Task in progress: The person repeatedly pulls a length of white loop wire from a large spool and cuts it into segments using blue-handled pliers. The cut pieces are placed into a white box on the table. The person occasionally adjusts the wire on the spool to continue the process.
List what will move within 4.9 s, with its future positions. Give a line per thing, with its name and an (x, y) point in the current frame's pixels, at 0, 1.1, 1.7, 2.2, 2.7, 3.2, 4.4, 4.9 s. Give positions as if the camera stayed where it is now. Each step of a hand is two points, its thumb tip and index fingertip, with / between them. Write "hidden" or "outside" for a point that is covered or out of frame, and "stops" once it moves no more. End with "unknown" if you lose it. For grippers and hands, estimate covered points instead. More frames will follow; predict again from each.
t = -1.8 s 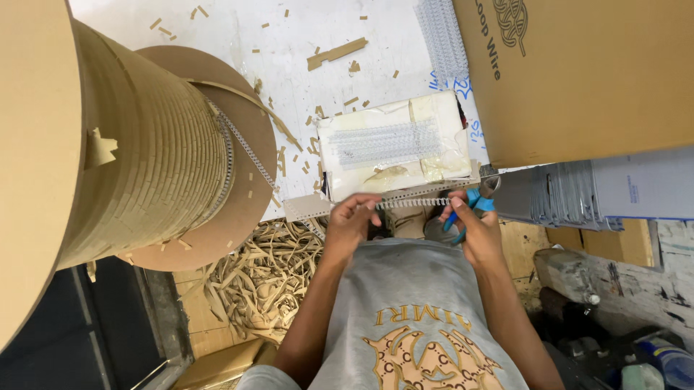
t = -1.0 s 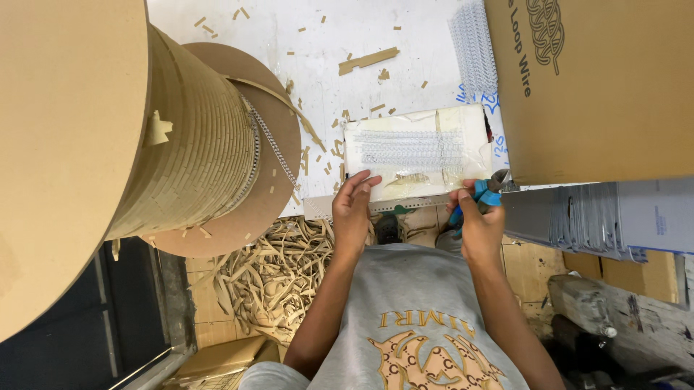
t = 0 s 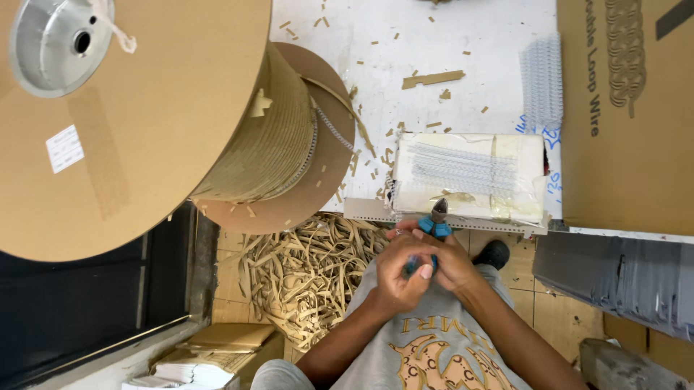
blue-handled pliers: (434, 227) (366, 209) (377, 212) (382, 211) (364, 227) (383, 223) (378, 228) (387, 246)
long white loop wire strand: (349, 146) (354, 160) (353, 144) (175, 274) (256, 256) (283, 194) (258, 206) (333, 195)
long brown paper strip: (345, 103) (347, 96) (350, 101) (241, 226) (242, 229) (268, 219) (252, 233) (252, 233)
left hand: (433, 263)/(439, 248) (247, 202)/(245, 200) (187, 213)/(194, 210) (116, 318)/(121, 318) (260, 286)/(261, 291) (242, 204)/(242, 202) (244, 212)/(247, 205) (334, 219)/(353, 225)
right hand: (412, 230)/(398, 225) (344, 223)/(341, 208) (356, 226)/(356, 210) (361, 223)/(360, 212) (346, 237)/(344, 230) (366, 234)/(364, 230) (362, 238)/(361, 236) (373, 263)/(368, 255)

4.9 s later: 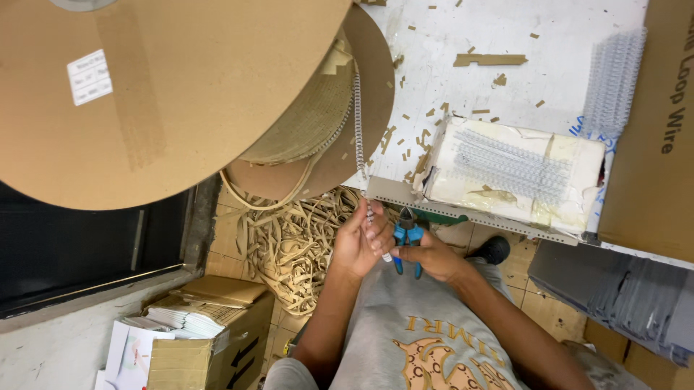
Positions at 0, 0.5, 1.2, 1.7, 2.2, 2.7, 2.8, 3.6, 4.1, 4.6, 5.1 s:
blue-handled pliers: (408, 234) (552, 324) (618, 378) (558, 339) (524, 299) (515, 279) (534, 280) (561, 261) (560, 258) (554, 256) (553, 259)
long white loop wire strand: (361, 173) (379, 223) (401, 252) (377, 225) (361, 220) (352, 191) (351, 213) (348, 195) (347, 206) (351, 197) (344, 203)
left hand: (360, 200)/(381, 209) (343, 201)/(344, 192) (421, 237)/(404, 253) (452, 258)/(453, 265) (472, 275)/(463, 284) (481, 248)/(478, 262) (460, 230)/(460, 244) (442, 233)/(453, 235) (442, 230)/(447, 238) (452, 227)/(445, 239) (453, 225)/(442, 237)
right hand: (391, 249)/(387, 240) (526, 332)/(503, 309) (579, 382)/(561, 347) (532, 346)/(525, 334) (504, 310)/(503, 303) (501, 291)/(497, 275) (515, 292)/(514, 284) (566, 243)/(558, 247) (549, 238)/(549, 243) (543, 235)/(540, 243) (546, 237)/(543, 244)

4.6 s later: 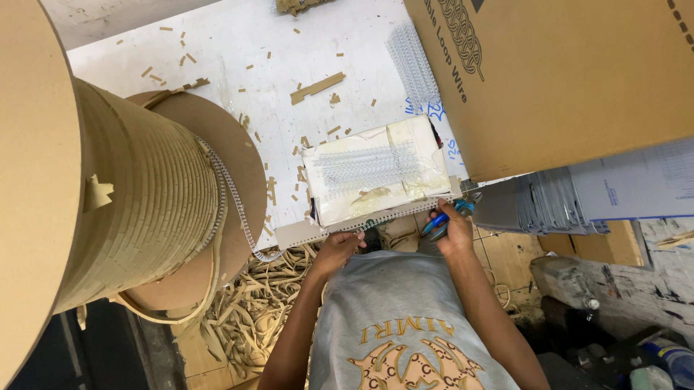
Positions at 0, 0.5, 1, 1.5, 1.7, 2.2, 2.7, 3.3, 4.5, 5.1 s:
blue-handled pliers: (455, 211) (456, 214) (401, 238) (390, 235) (389, 235) (458, 212) (461, 208) (457, 208) (442, 219) (466, 209)
white loop wire segment: hidden hidden hidden hidden hidden (413, 209) (411, 209) (397, 212) hidden hidden
left hand: (361, 235)/(362, 249) (367, 230)/(364, 246) (372, 225)/(381, 228) (373, 220)/(381, 231) (381, 218)/(382, 227) (377, 221)/(380, 222) (382, 224)/(388, 225) (345, 217)/(349, 205) (400, 245)/(400, 254) (370, 237)/(367, 250)
right hand: (438, 199)/(441, 206) (441, 199)/(443, 206) (390, 246)/(393, 239) (382, 245)/(392, 252) (381, 247)/(395, 252) (451, 195)/(443, 208) (445, 194)/(446, 203) (431, 207)/(434, 203) (426, 215)/(430, 215) (446, 201)/(456, 202)

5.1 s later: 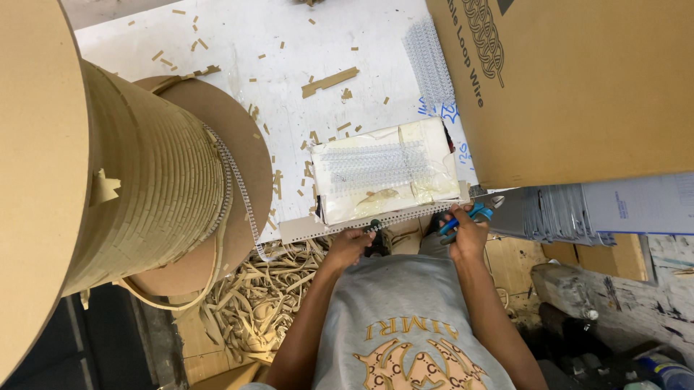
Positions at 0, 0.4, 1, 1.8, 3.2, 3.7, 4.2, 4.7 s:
blue-handled pliers: (473, 213) (439, 227) (392, 235) (470, 218) (463, 217) (462, 214) (399, 238) (393, 234)
long white loop wire strand: (265, 257) (264, 248) (269, 257) (269, 255) (275, 267) (268, 261) (267, 254) (266, 255)
left hand: (373, 235)/(369, 248) (373, 223)/(376, 241) (381, 216)/(386, 233) (382, 228)/(385, 228) (394, 250)/(395, 261) (374, 225)/(374, 245) (377, 224)/(386, 232) (383, 218)/(383, 228)
right hand: (452, 204)/(463, 205) (426, 223)/(425, 232) (386, 244)/(396, 252) (453, 210)/(453, 217) (443, 209)/(450, 212) (444, 202)/(449, 208) (396, 246)/(396, 239) (389, 246)/(399, 253)

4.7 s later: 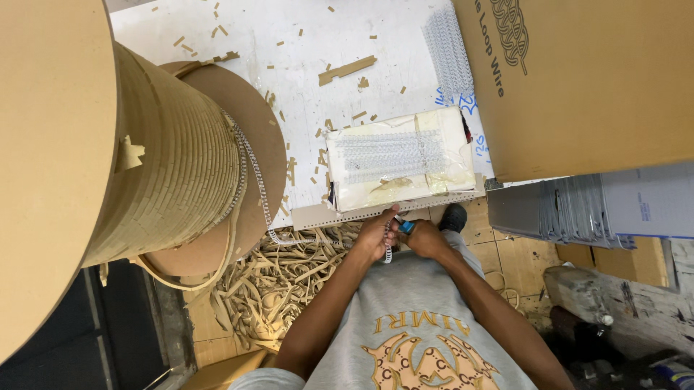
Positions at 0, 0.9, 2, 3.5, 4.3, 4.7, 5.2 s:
blue-handled pliers: (404, 225) (486, 212) (431, 236) (404, 223) (410, 231) (480, 210) (484, 213)
white loop wire segment: hidden hidden hidden hidden (431, 203) (434, 204) (425, 219)
left hand: (395, 208)/(395, 218) (402, 227)/(402, 225) (428, 201)/(423, 238) (388, 210)/(398, 229) (396, 203)/(391, 224) (397, 215)/(392, 217) (387, 221)/(392, 215)
right hand: (400, 237)/(410, 245) (468, 201)/(468, 208) (410, 246)/(416, 241) (404, 235)/(400, 226) (401, 234)/(409, 245) (472, 192)/(463, 208) (463, 203)/(464, 209)

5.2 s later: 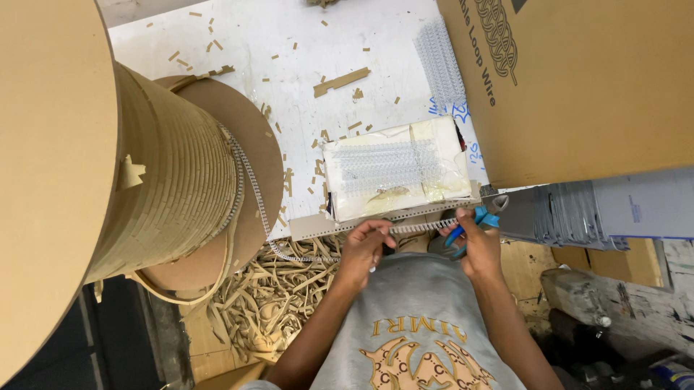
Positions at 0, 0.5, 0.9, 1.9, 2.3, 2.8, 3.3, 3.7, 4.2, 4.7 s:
blue-handled pliers: (480, 219) (462, 195) (462, 186) (480, 210) (475, 212) (404, 233) (403, 231) (430, 234) (478, 219) (463, 199)
white loop wire segment: (422, 226) (393, 195) (395, 185) hidden hidden hidden hidden hidden hidden hidden
white loop wire segment: hidden hidden hidden hidden hidden hidden hidden (430, 211) (430, 221) (398, 187)
left hand: (385, 229)/(390, 223) (357, 201)/(368, 203) (357, 196)/(371, 192) (402, 242)/(398, 253) (388, 220)/(387, 242) (382, 219)/(391, 232) (388, 214)/(393, 229) (398, 214)/(389, 227) (398, 225)/(399, 227) (354, 202)/(346, 181)
right hand: (459, 210)/(460, 215) (442, 186)/(434, 189) (442, 181)/(433, 183) (458, 203)/(464, 206) (460, 201)/(461, 208) (395, 244)/(397, 235) (394, 239)/(402, 245) (412, 237)/(413, 244) (462, 206)/(461, 213) (442, 195)/(443, 183)

